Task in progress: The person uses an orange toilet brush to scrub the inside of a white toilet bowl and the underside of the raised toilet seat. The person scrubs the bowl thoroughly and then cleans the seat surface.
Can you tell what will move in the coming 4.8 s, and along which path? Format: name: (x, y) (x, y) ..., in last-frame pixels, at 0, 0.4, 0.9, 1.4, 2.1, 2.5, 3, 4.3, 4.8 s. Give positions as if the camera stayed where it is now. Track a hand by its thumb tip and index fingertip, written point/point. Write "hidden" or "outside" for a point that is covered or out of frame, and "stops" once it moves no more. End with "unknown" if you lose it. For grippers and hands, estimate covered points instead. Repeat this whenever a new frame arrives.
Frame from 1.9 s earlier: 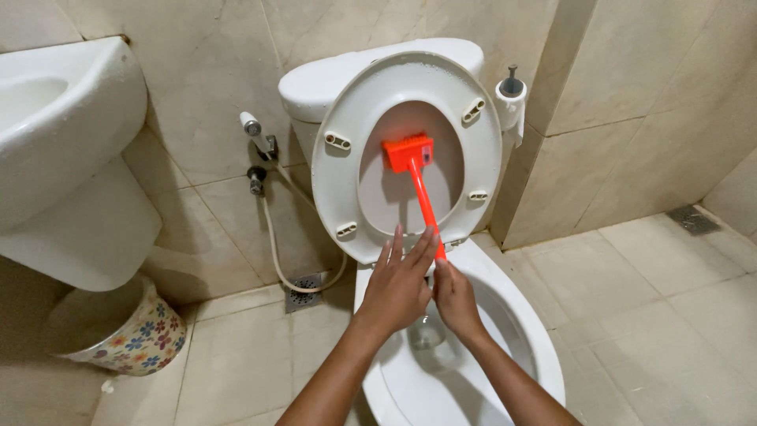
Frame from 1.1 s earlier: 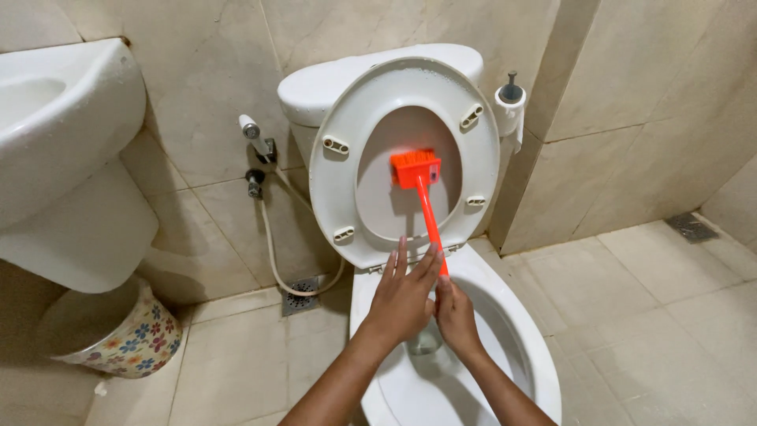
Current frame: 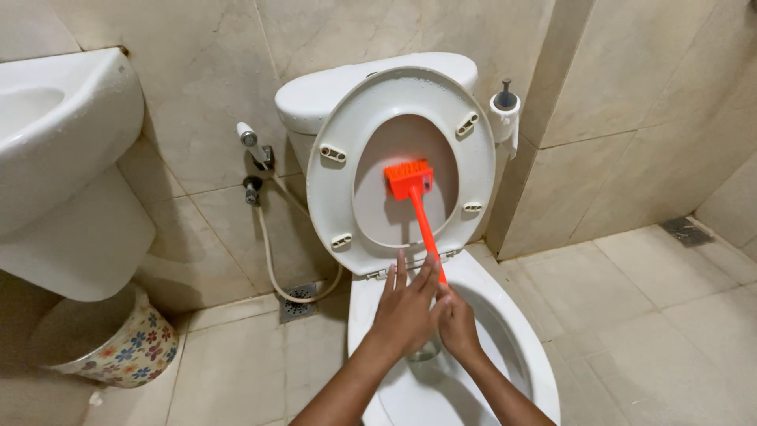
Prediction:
orange toilet brush: (421, 213) (421, 198) (417, 201) (414, 211) (410, 194) (409, 195) (412, 192) (418, 201) (418, 188)
left hand: (448, 300)/(434, 263) (456, 283)/(438, 241) (447, 285)/(433, 242) (443, 292)/(429, 255) (438, 277)/(424, 236) (432, 281)/(422, 240) (432, 281)/(421, 238) (446, 286)/(428, 244) (445, 279)/(429, 234)
right hand: (440, 291)/(431, 280) (440, 274)/(437, 274) (439, 273)/(432, 281) (440, 282)/(430, 283) (434, 267)/(422, 268) (430, 267)/(419, 288) (431, 274)/(420, 285) (438, 279)/(418, 282) (433, 270)/(415, 268)

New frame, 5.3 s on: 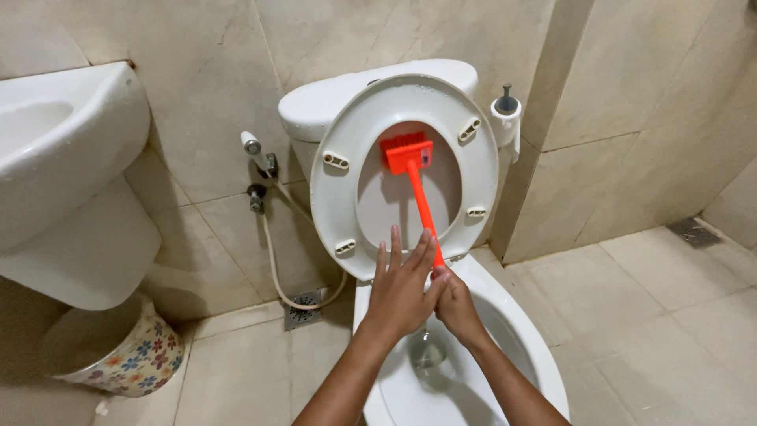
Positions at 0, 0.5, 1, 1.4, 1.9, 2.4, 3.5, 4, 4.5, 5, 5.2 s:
orange toilet brush: (419, 192) (417, 191) (416, 186) (420, 194) (419, 193) (422, 194) (409, 199) (411, 233) (419, 251) (437, 239) (433, 212)
left hand: (445, 276)/(432, 237) (445, 277)/(431, 236) (444, 269)/(426, 226) (447, 277)/(432, 237) (446, 276)/(431, 234) (450, 277)/(434, 233) (444, 284)/(423, 241) (455, 317)/(427, 270) (463, 334)/(437, 286) (468, 321)/(452, 276) (461, 297)/(444, 252)
right hand: (440, 272)/(425, 278) (442, 271)/(425, 272) (428, 268)/(421, 256) (443, 272)/(426, 274) (440, 273)/(428, 271) (447, 269)/(435, 276) (432, 277)/(425, 273) (442, 300)/(435, 298) (452, 321)/(454, 325) (467, 306)/(460, 325) (455, 288)/(442, 288)

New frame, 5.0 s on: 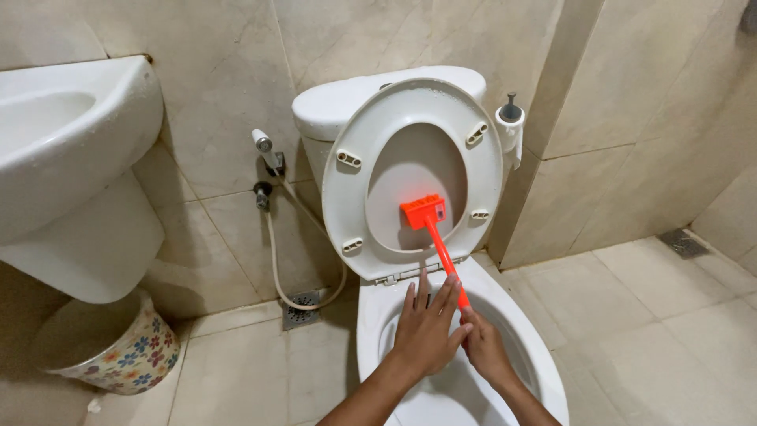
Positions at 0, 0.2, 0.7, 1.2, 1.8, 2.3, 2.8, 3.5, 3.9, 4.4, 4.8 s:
orange toilet brush: (439, 244) (437, 217) (442, 260) (402, 260) (372, 268) (369, 236) (370, 262) (370, 268) (369, 226) (370, 239) (364, 241)
left hand: (470, 327)/(454, 281) (464, 302)/(448, 257) (475, 339)/(457, 296) (455, 367)/(421, 307) (422, 367)/(385, 312) (415, 330)/(388, 277) (418, 349)/(386, 302) (418, 358)/(388, 311) (413, 318)/(388, 266) (418, 335)/(387, 283) (416, 331)/(381, 281)
right hand: (467, 312)/(459, 330) (456, 293)/(443, 292) (475, 325)/(469, 348) (439, 342)/(438, 357) (413, 348)/(414, 349) (416, 308)/(414, 312) (414, 338)/(412, 339) (412, 343)/(417, 348) (411, 298)/(414, 313) (408, 315)/(406, 325) (404, 318)/(402, 322)

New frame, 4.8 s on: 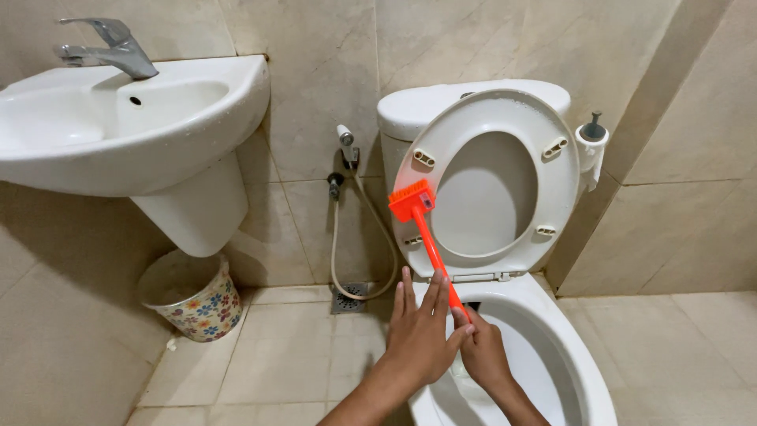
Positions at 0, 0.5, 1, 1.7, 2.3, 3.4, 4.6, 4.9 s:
orange toilet brush: (427, 238) (431, 227) (433, 240) (430, 240) (437, 244) (442, 252) (539, 178) (537, 176)
left hand: (472, 326)/(441, 275) (471, 317)/(445, 263) (478, 328)/(451, 275) (476, 327)/(449, 275) (483, 331)/(453, 279) (497, 337)/(464, 284) (573, 264)/(553, 215) (569, 257)/(547, 208)
right hand: (458, 316)/(456, 321) (465, 302)/(465, 313) (478, 309)/(476, 314) (477, 311)/(474, 310) (481, 318)/(480, 315) (491, 316)/(497, 326) (563, 256)/(541, 280) (558, 247)/(532, 274)

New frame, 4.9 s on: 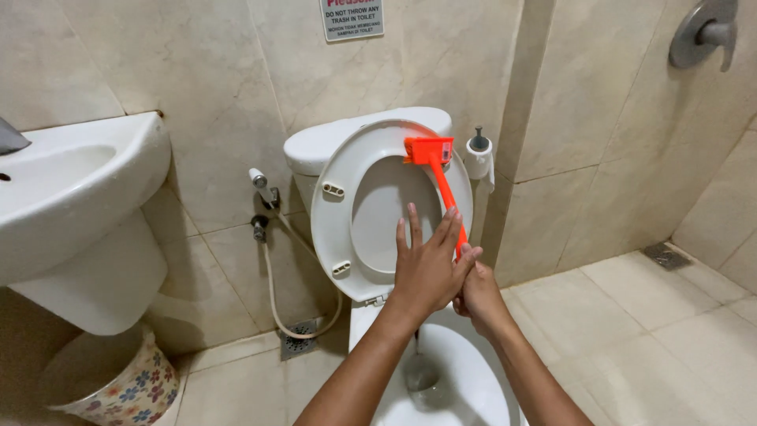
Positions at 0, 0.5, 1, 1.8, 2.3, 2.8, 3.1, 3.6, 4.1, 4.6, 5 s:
orange toilet brush: (444, 186) (377, 195) (392, 178) (474, 196) (514, 226) (511, 251) (508, 218) (511, 237) (507, 216) (504, 238) (501, 239)
left hand: (476, 252)/(454, 213) (430, 260)/(399, 225) (446, 245)/(417, 207) (524, 272)/(497, 223) (562, 312)/(536, 261) (542, 326)/(526, 278) (535, 292)/(521, 247) (528, 304)/(519, 261) (521, 284)/(514, 241) (518, 307)/(508, 264) (509, 311)/(501, 269)
right hand: (471, 246)/(454, 274) (425, 254)/(428, 285) (443, 238)/(431, 250) (524, 255)/(517, 289) (558, 297)/(547, 333) (544, 320)/(524, 341) (538, 286)/(521, 315) (540, 299)/(519, 324) (534, 280)/(515, 309) (520, 304)/(494, 320) (513, 307)/(487, 326)

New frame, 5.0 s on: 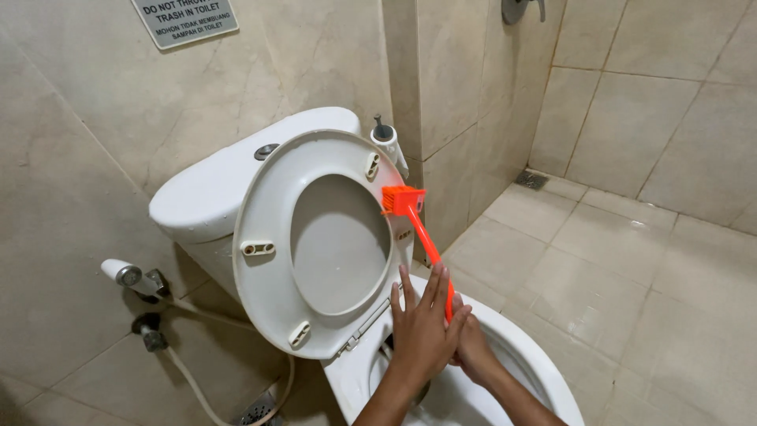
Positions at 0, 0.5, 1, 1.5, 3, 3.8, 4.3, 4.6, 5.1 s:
orange toilet brush: (423, 234) (421, 210) (421, 240) (420, 216) (423, 219) (422, 224) (425, 245) (428, 236) (427, 234)
left hand: (467, 309)/(441, 269) (467, 283)/(444, 245) (460, 309)/(439, 273) (464, 285)/(441, 248) (466, 286)/(443, 247) (468, 291)/(446, 252) (471, 313)/(446, 276) (470, 302)/(446, 267) (474, 298)/(448, 259)
right hand: (460, 297)/(444, 325) (462, 272)/(449, 301) (452, 302)/(437, 330) (459, 277)/(449, 311) (460, 276)/(449, 309) (466, 278)/(459, 312) (465, 299)/(459, 331) (465, 290)/(463, 325) (468, 287)/(464, 321)

